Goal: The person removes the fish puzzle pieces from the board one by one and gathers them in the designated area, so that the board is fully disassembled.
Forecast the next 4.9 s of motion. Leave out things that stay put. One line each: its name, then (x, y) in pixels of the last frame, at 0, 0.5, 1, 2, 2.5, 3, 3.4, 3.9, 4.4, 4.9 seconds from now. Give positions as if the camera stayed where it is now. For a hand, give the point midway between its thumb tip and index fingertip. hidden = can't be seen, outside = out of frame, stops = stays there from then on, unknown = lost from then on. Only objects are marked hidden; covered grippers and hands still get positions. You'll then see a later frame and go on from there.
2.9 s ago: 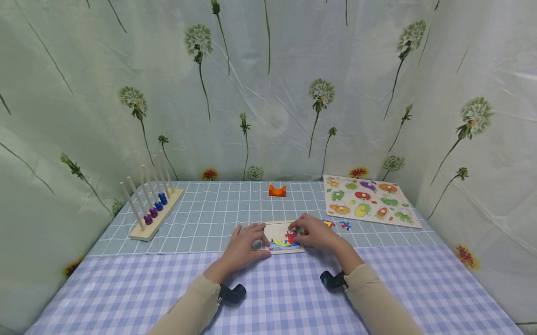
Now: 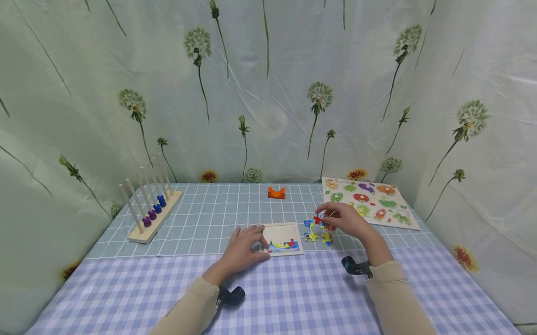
mostly red jigsaw piece: (319, 221) (334, 229) (342, 236) stops
right hand: (318, 218) (334, 226) (342, 234) (340, 230) (318, 223) (286, 235) (274, 244) stops

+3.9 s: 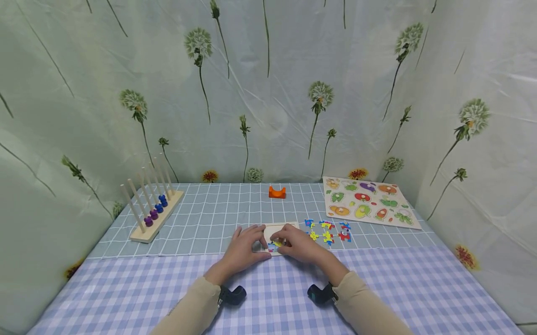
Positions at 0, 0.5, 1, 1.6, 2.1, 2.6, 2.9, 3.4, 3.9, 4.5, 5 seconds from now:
light blue corner jigsaw piece: (273, 248) (272, 247) (273, 246) (274, 246) (285, 238) (303, 240) (309, 247) (313, 253) stops
right hand: (272, 247) (272, 246) (272, 245) (275, 242) (284, 234) (303, 236) (308, 242) (310, 249) (303, 242) (285, 244) (280, 248)

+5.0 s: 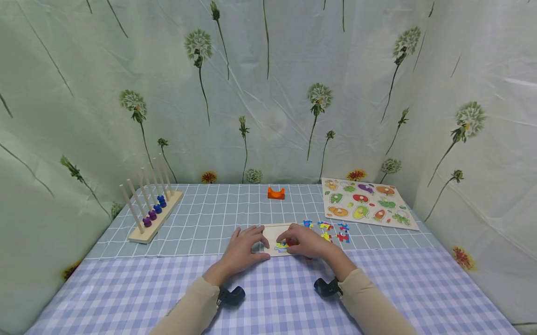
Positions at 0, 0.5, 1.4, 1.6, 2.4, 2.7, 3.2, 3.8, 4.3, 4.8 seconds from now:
yellow and blue edge jigsaw piece: (281, 247) (281, 246) (283, 241) (290, 238) (322, 244) (326, 251) (328, 253) stops
right hand: (279, 248) (279, 249) (281, 239) (286, 236) (322, 241) (323, 249) (325, 251) (319, 245) (300, 241) (291, 246)

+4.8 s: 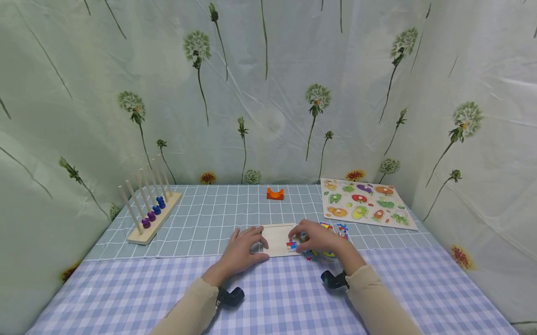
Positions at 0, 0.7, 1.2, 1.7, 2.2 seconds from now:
red and blue corner jigsaw piece: (292, 246) (292, 245) (294, 245) (304, 241) hidden
right hand: (290, 246) (290, 248) (292, 245) (303, 237) unknown

